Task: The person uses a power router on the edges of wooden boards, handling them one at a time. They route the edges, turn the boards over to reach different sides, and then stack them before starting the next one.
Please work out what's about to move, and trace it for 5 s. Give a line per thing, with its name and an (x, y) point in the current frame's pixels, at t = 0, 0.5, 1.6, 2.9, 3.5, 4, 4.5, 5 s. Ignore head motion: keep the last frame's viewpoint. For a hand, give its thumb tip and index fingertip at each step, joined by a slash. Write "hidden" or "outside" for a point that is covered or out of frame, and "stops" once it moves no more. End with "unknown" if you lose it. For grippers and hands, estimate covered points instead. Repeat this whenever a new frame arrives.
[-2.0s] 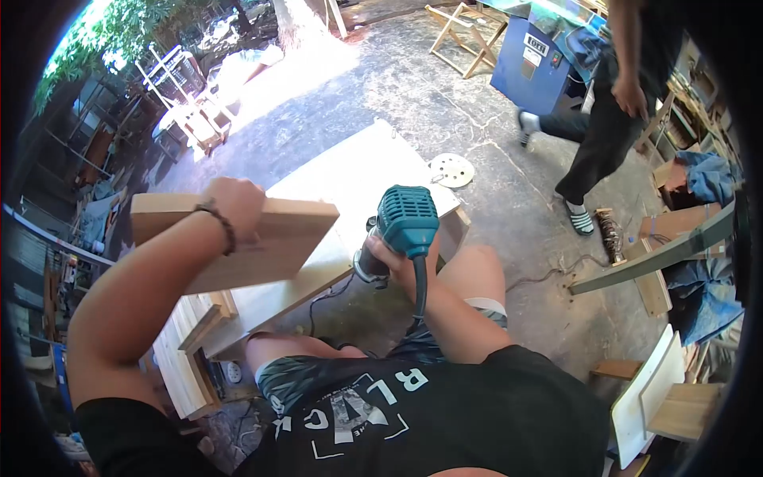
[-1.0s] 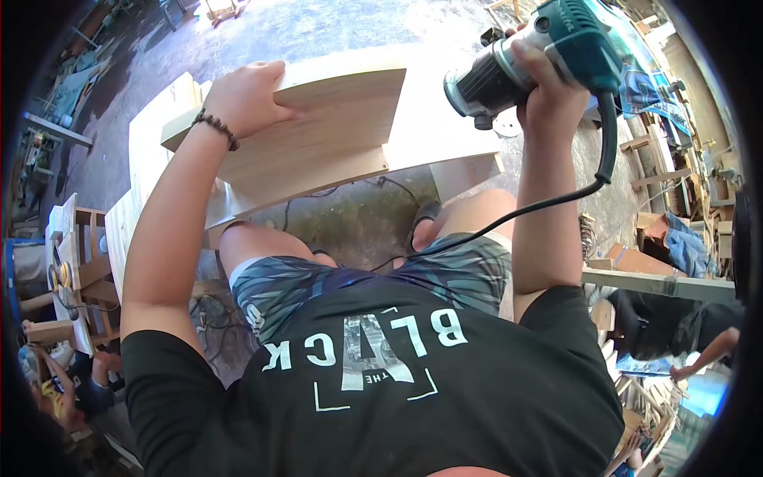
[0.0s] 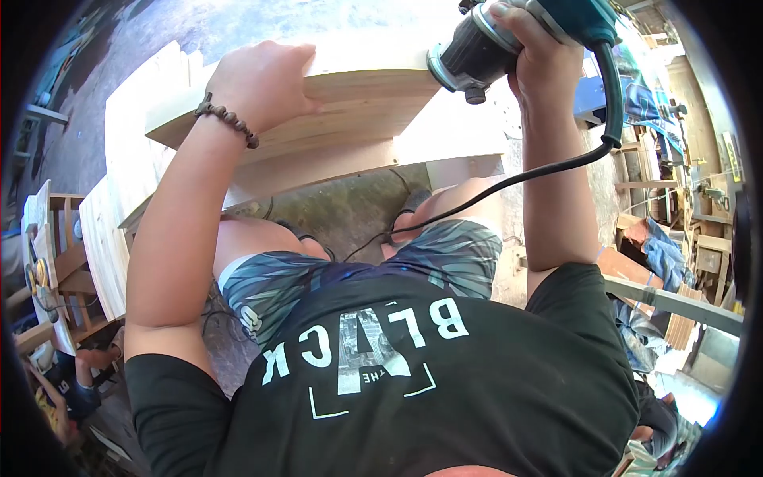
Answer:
teal and silver power router: (519, 30) (473, 32) (465, 60) (528, 196) (518, 185) (496, 189) (528, 197) (542, 198)
laminated wooden board: (310, 110) (323, 99) (314, 118) (360, 151) (365, 142) (365, 145) (304, 127) (318, 56)
left hand: (314, 101)/(287, 73) (312, 103)/(286, 73) (310, 104)/(287, 67) (434, 65)/(443, 39) (458, 57)/(450, 51) (453, 87)/(455, 69) (394, 106)/(384, 94) (370, 17)/outside
right hand: (504, 14)/outside outside outside (507, 201)/(548, 174) (493, 190)/(531, 161) (473, 192)/(509, 162) (512, 197)/(541, 173) (531, 196)/(545, 172)

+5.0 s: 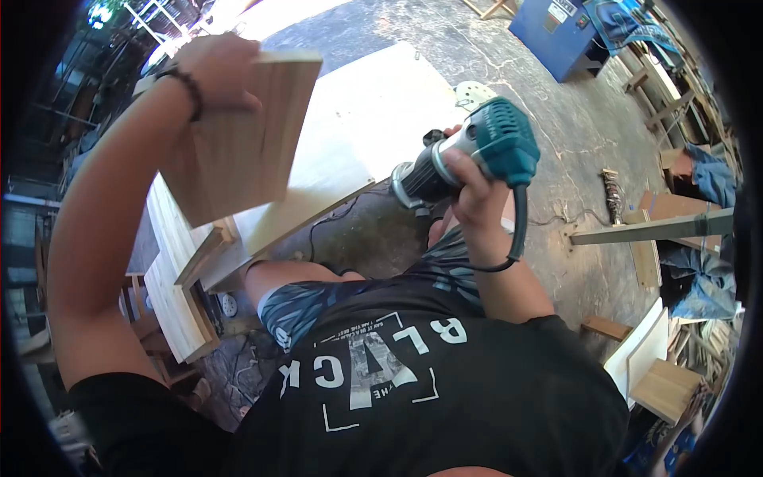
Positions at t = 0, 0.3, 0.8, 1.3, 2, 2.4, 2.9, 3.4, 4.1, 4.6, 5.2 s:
teal and silver power router: (467, 155) (451, 82) (339, 86) (463, 112) (463, 155) (459, 160) (435, 159) (375, 161) (356, 169) (325, 124) (294, 83)
laminated wooden board: (232, 137) (234, 145) (229, 168) (202, 190) (267, 215) (275, 198) (283, 193) (303, 181) (297, 189) (297, 187) (284, 171)
left hand: (250, 95)/(248, 54) (215, 124)/(190, 95) (212, 134)/(186, 112) (133, 223)/(128, 222) (222, 261)/(243, 250) (246, 251)/(269, 241) (289, 233)/(270, 230) (285, 188)/(246, 176) (287, 186)/(252, 172) stops
right hand: (449, 159)/(461, 128) (426, 74)/(447, 32) (299, 3)/outside (445, 103)/(458, 78) (442, 157)/(454, 129) (440, 163)/(448, 134) (415, 165)/(419, 140) (352, 175)/(361, 158) (335, 187)/(336, 166) (311, 137)/(308, 128) (283, 92)/(285, 78)

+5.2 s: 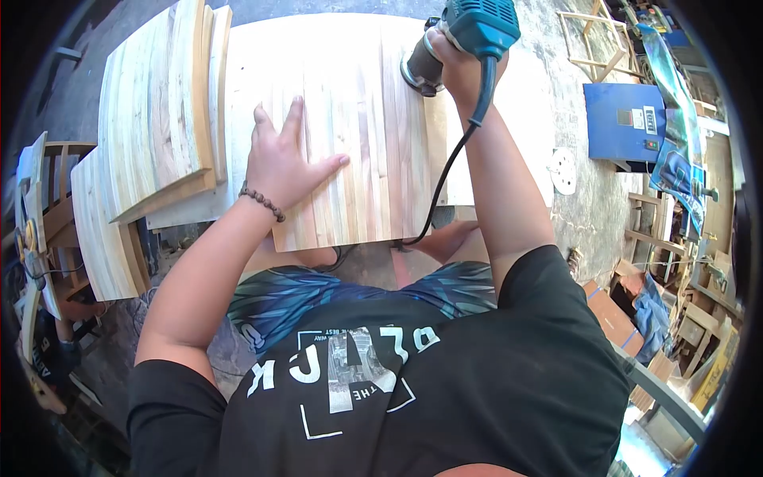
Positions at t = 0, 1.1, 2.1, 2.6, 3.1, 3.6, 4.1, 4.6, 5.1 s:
teal and silver power router: (460, 38) (445, 34) (471, 172) (511, 301) (549, 284) (553, 250) (532, 208) (534, 161) (528, 86)
laminated wooden board: (348, 131) (354, 134) (342, 163) (356, 169) (406, 155) (377, 125) (378, 133) (378, 136) (385, 127)
left hand: (337, 160)/(294, 99) (341, 150)/(293, 99) (329, 144)/(287, 109) (317, 158)/(283, 117) (430, 262)/(415, 230) (360, 134)/(347, 83) (349, 152)/(352, 92) (349, 162)/(356, 93) unknown
right hand: (433, 33)/(453, 19) (437, 5)/outside (441, 176)/(450, 172) (483, 291)/(492, 289) (537, 272)/(539, 274) (531, 242)/(537, 236) (506, 199)/(520, 189) (505, 150)/(517, 147) (510, 70)/(522, 63)

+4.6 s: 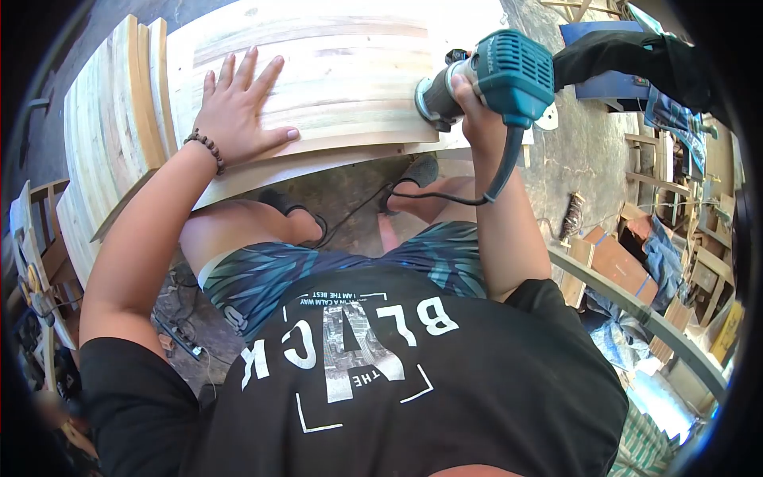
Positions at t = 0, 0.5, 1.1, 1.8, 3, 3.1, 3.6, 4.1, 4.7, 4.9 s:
teal and silver power router: (486, 83) (466, 8) outside (444, 27) (539, 211) (539, 210) (553, 203) (557, 203) (505, 198) (483, 198)
laminated wooden board: (312, 95) (318, 85) (326, 72) (326, 90) (326, 83) (324, 83) (390, 135) (357, 105) (344, 115) (345, 119)
right hand: (448, 76)/(463, 71) outside outside outside (519, 203)/(531, 182) (520, 204)/(533, 184) (540, 194)/(551, 178) (551, 191)/(560, 179) (472, 202)/(489, 173) (445, 207)/(466, 175)

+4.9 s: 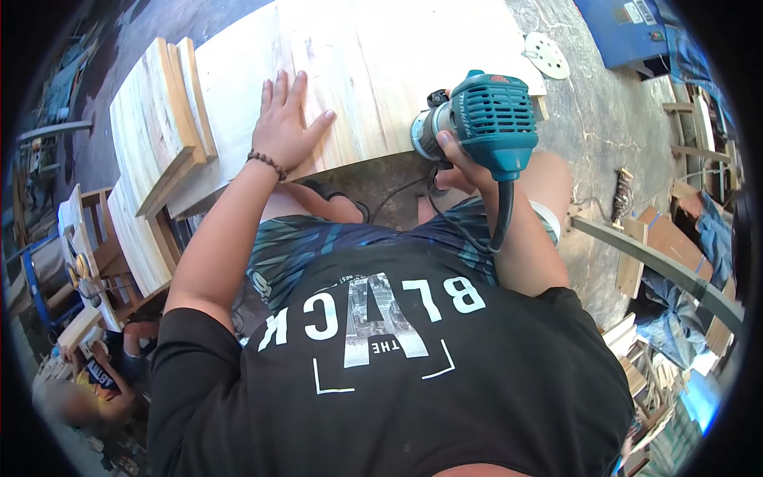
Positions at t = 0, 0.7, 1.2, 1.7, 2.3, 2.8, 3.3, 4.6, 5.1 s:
teal and silver power router: (475, 124) (440, 62) outside outside outside (406, 5) (450, 77) (533, 103) (495, 80)
laminated wooden board: (346, 86) (335, 78) (332, 68) (334, 65) (335, 72) (338, 83) (343, 94) (355, 70) (331, 74)
left hand: (327, 114)/(301, 74) (324, 98)/(289, 54) (324, 102)/(289, 53) (323, 102)/(288, 52) (319, 92)/(285, 53) (322, 90)/(287, 52) (322, 89)/(287, 52) (323, 147)/(325, 82) (325, 124)/(306, 65)
right hand: (437, 138)/(452, 105) (400, 72)/(412, 52) outside outside outside outside (409, 91)/(423, 72) (495, 101)/(515, 83) (461, 86)/(470, 55)

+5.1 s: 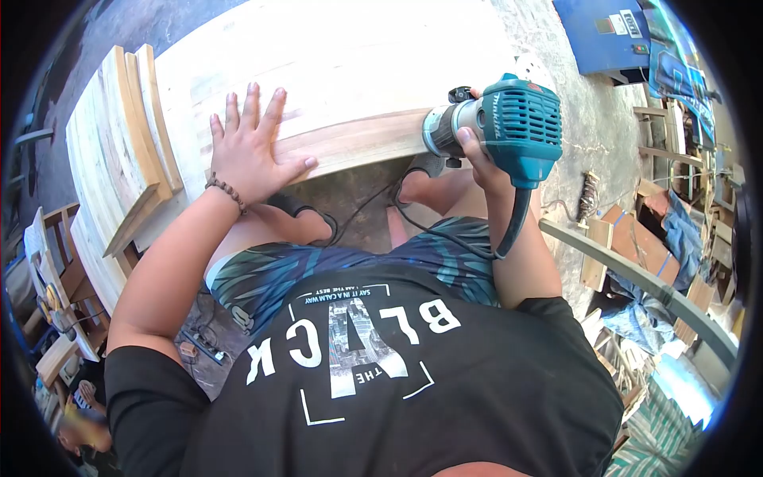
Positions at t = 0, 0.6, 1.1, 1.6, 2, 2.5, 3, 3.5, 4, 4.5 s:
teal and silver power router: (495, 129) outside (494, 17) outside (429, 9) (482, 87) (535, 195) (520, 195) (517, 181) (517, 163)
laminated wooden board: (310, 101) (314, 96) (317, 92) (317, 97) (317, 101) (317, 106) (315, 100) (315, 119) (322, 118) (290, 102)
right hand: (457, 131)/(472, 97) outside (463, 9)/outside outside outside (447, 80)/(460, 64) (513, 191)/(530, 164) (499, 195)/(513, 168) (498, 179)/(508, 147) (500, 165)/(512, 132)

